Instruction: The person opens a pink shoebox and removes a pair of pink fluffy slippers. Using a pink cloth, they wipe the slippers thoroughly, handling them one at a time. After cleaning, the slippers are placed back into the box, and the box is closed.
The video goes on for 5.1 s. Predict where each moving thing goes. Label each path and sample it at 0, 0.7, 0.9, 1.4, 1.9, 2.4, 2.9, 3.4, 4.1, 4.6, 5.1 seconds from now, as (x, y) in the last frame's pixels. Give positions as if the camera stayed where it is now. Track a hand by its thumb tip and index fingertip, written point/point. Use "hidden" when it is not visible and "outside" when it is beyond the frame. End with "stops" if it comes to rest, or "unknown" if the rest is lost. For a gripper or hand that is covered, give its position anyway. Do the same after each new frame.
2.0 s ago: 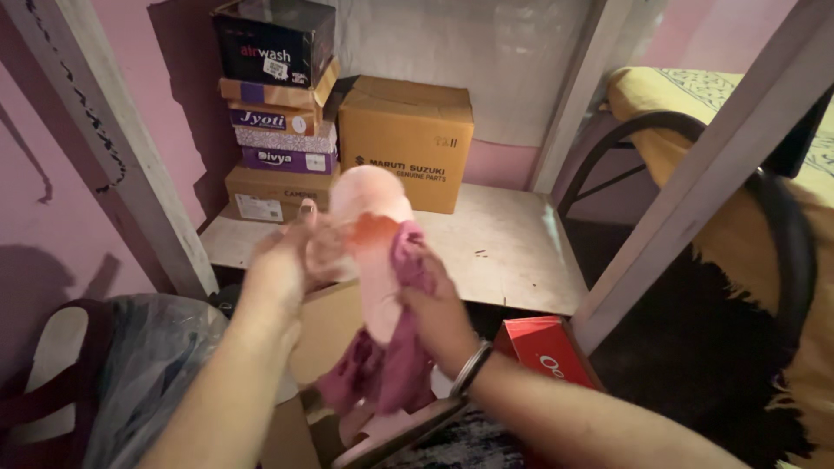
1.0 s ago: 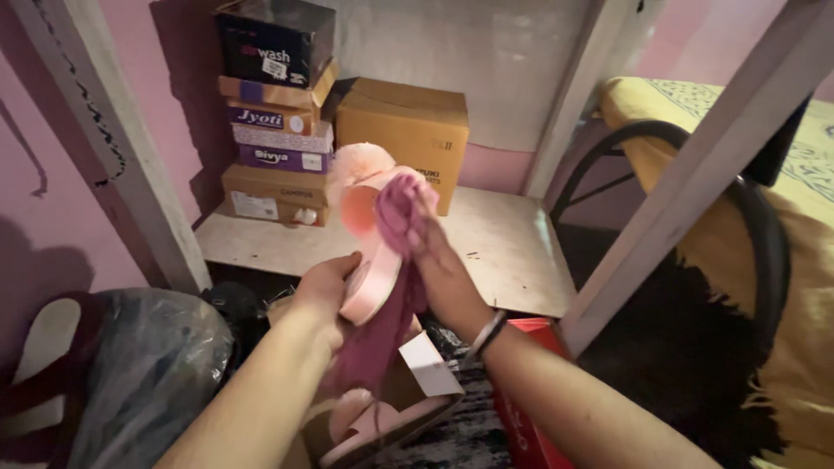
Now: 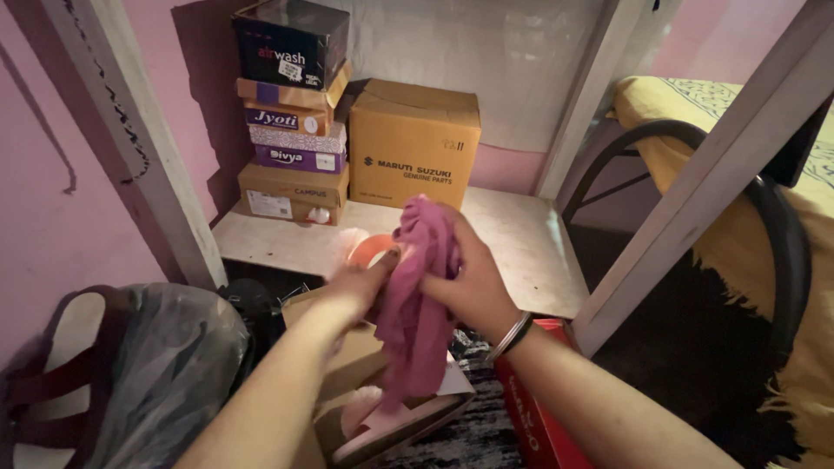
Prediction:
pink pom-pom slipper: (371, 254) (365, 338) (382, 310) (379, 302) (412, 304) (427, 314) (369, 315) (358, 316) (403, 317) (437, 329) (426, 331)
dark pink cloth: (420, 293) (425, 271) (460, 249) (404, 238) (450, 286) (476, 277) (477, 260) (431, 301) (671, 253) (531, 370) (526, 375)
left hand: (395, 253)/(389, 265) (404, 336)/(388, 225) (407, 336)/(364, 226) (409, 292)/(366, 250) (442, 318)/(390, 249) (447, 338)/(414, 245) (408, 321)/(357, 261) (395, 320)/(340, 257) (438, 325)/(391, 269) (472, 342)/(431, 278) (459, 345)/(416, 278)
right hand: (412, 277)/(423, 207) (441, 251)/(437, 216) (503, 206)/(494, 185) (405, 270)/(393, 225) (453, 220)/(441, 198) (474, 217)/(449, 208) (480, 221)/(475, 226) (449, 232)/(447, 234) (716, 118)/(698, 127) (549, 378)/(544, 334) (522, 410)/(538, 360)

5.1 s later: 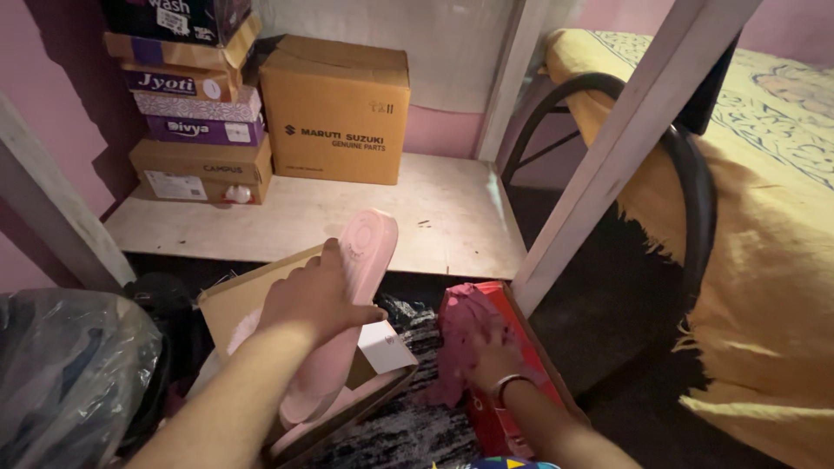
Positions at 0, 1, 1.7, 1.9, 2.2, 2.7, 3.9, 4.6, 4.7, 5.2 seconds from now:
pink pom-pom slipper: (345, 310) (339, 307) (314, 296) (313, 329) (326, 311) (308, 281) (250, 211) (228, 228) (222, 224) (311, 227)
dark pink cloth: (465, 339) (470, 328) (408, 178) (274, 218) (306, 170) (405, 249) (317, 244) (308, 259) (324, 278) (351, 302)
left hand: (380, 322)/(332, 254) (375, 318)/(326, 258) (350, 291)/(287, 252) (330, 259)/(316, 228) (363, 279)/(296, 224) (353, 313)/(341, 220) (198, 211)/(242, 210) (147, 203)/(201, 207) (138, 202)/(191, 206) (258, 207)/(292, 220)
right hand: (462, 373)/(475, 323) (458, 360)/(466, 329) (409, 174)/(394, 147) (286, 253)/(271, 218) (319, 181)/(321, 146) (364, 222)/(368, 212) (284, 266)/(262, 240) (336, 282)/(300, 261) (341, 287)/(308, 267) (338, 272)/(337, 274)

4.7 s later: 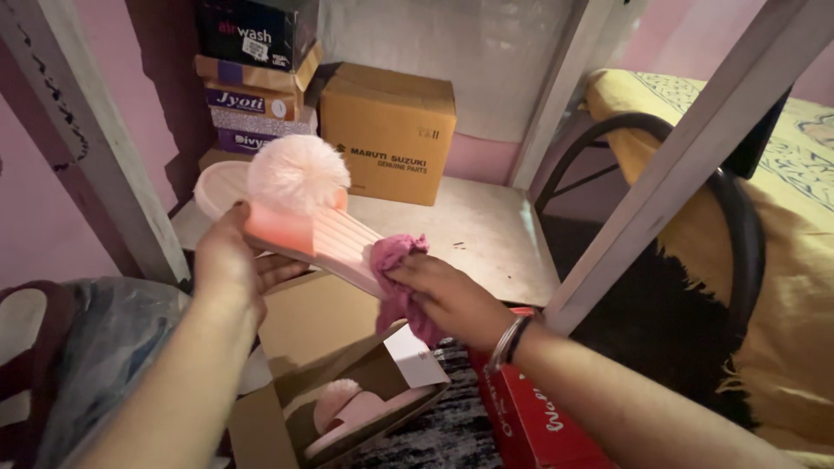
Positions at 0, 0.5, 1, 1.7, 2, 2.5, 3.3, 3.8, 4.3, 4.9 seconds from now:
pink pom-pom slipper: (310, 225) (386, 234) (391, 242) (383, 250) (391, 298) (339, 309) (326, 338) (360, 349) (364, 374) (377, 366)
dark pink cloth: (400, 280) (418, 305) (500, 334) (514, 376) stops
pink PU-Adosy shoebox: (341, 371) (341, 371) (341, 371) (341, 371) (341, 371) (341, 371) (356, 355) (367, 364) (363, 345) (366, 344)
left hand: (245, 201)/(281, 208) (341, 212)/(365, 227) (334, 224)/(363, 231) (320, 240)/(346, 249) (315, 281)/(290, 274) (271, 312)/(274, 292) (323, 282)/(318, 267) (358, 294)/(355, 297) (323, 348)/(318, 323) (319, 386)/(314, 386)
right hand: (409, 290)/(380, 270) (405, 277)/(401, 279) (521, 325)/(496, 292) (461, 246)/(453, 261) (450, 266)/(449, 278) (417, 264)/(411, 292) (429, 344)/(431, 320) (452, 348)/(452, 333) (430, 363)/(429, 342) (429, 354)/(422, 325)

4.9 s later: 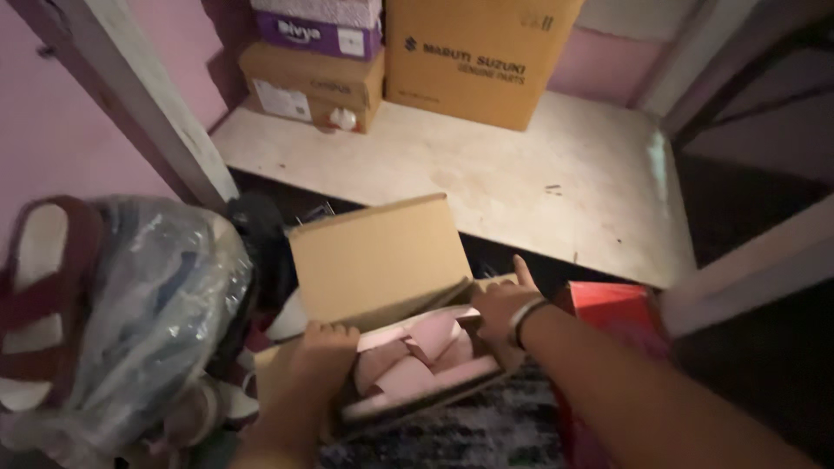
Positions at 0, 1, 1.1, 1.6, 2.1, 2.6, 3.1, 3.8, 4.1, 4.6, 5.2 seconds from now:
pink pom-pom slipper: (417, 335) (410, 325) (413, 330) (394, 338) stops
dark pink cloth: (611, 438) (611, 438) (611, 438) (611, 438) (611, 438) (619, 383) (522, 409) (308, 354) (360, 399) (501, 297) (429, 246)
pink PU-Adosy shoebox: (401, 326) (394, 313) (392, 319) (389, 319) (384, 332) (387, 322) (380, 321) (394, 300) (389, 317) (390, 316) (398, 319)
left hand: (350, 344)/(345, 344) (370, 354)/(360, 317) (367, 380)/(358, 311) (313, 343)/(262, 313) (509, 275)/(570, 278) (540, 296)/(560, 313) (327, 360)/(296, 327) (281, 375)/(289, 349) (278, 387)/(266, 360) (323, 363)/(303, 318) (320, 344)/(317, 305)
right hand: (481, 335)/(478, 295) (477, 336)/(466, 281) (487, 345)/(472, 288) (503, 328)/(500, 264) (574, 309)/(624, 230) (610, 436)/(616, 374) (555, 408)/(545, 395) (299, 388)/(277, 353) (382, 452)/(374, 449) (495, 331)/(489, 314) (424, 263)/(436, 233)

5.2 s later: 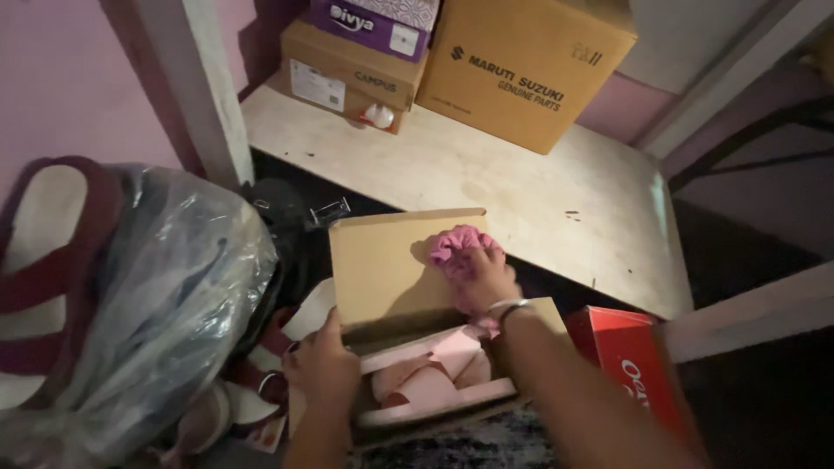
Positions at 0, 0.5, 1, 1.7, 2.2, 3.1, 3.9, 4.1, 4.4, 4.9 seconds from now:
dark pink cloth: (463, 258) (372, 252) (360, 250) (594, 291) (663, 406) (683, 428) stops
pink PU-Adosy shoebox: (420, 328) (420, 320) (424, 319) (424, 345) (438, 350) (452, 395) (433, 347) (432, 341) (433, 335) (453, 371)
left hand: (338, 348)/(337, 306) (341, 350)/(333, 306) (341, 351)/(334, 307) (361, 321)/(329, 305) (334, 298)/(308, 296) (325, 340)/(349, 330) (395, 361)/(384, 356) (349, 327)/(327, 319) (350, 285)/(344, 294) (332, 319)/(339, 332)
right hand: (455, 275)/(468, 245) (388, 279)/(381, 242) (343, 285)/(333, 249) (616, 280)/(616, 272) (657, 411)/(660, 392) (554, 332)/(551, 338) (495, 388)/(495, 377) (491, 404)/(493, 377) (491, 406)/(494, 377) (506, 354)/(502, 347)

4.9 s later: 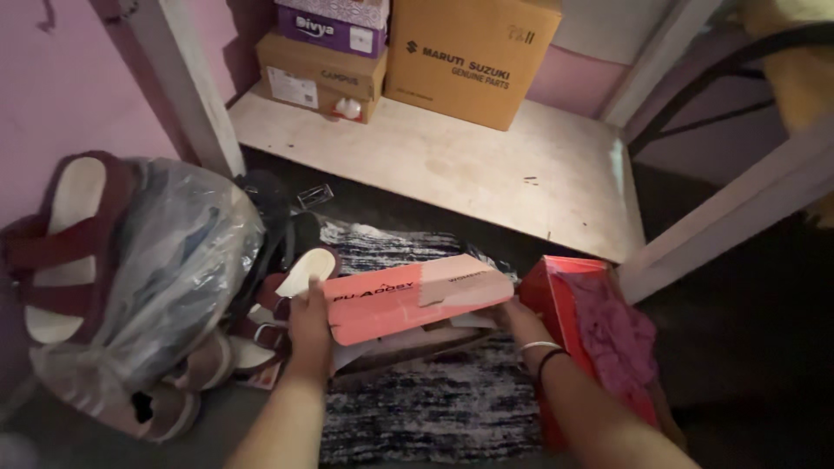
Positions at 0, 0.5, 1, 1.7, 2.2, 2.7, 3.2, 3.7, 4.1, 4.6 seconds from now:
dark pink cloth: (612, 336) (612, 336) (612, 336) (612, 336) (610, 325) (594, 320) (421, 279) (433, 294) (434, 271) (360, 309)
pink PU-Adosy shoebox: (417, 310) (411, 315) (404, 316) (408, 299) (403, 316) (403, 316) (403, 316) (396, 315) (407, 316) (406, 305)
left hand: (310, 274)/(321, 290) (354, 335)/(324, 292) (345, 363)/(336, 332) (387, 383)/(371, 323) (464, 316)/(444, 295) (441, 289)/(432, 289) (413, 243)/(457, 248) (371, 292)/(346, 270) (369, 368)/(327, 311) (368, 361)/(325, 303)
right hand: (473, 302)/(473, 300) (485, 348)/(505, 278) (479, 327)/(478, 306) (457, 360)/(452, 312) (613, 315)/(641, 314) (596, 337)/(607, 326) (445, 265)/(428, 259) (452, 285)/(472, 257) (430, 279)/(441, 245) (379, 347)/(354, 324)

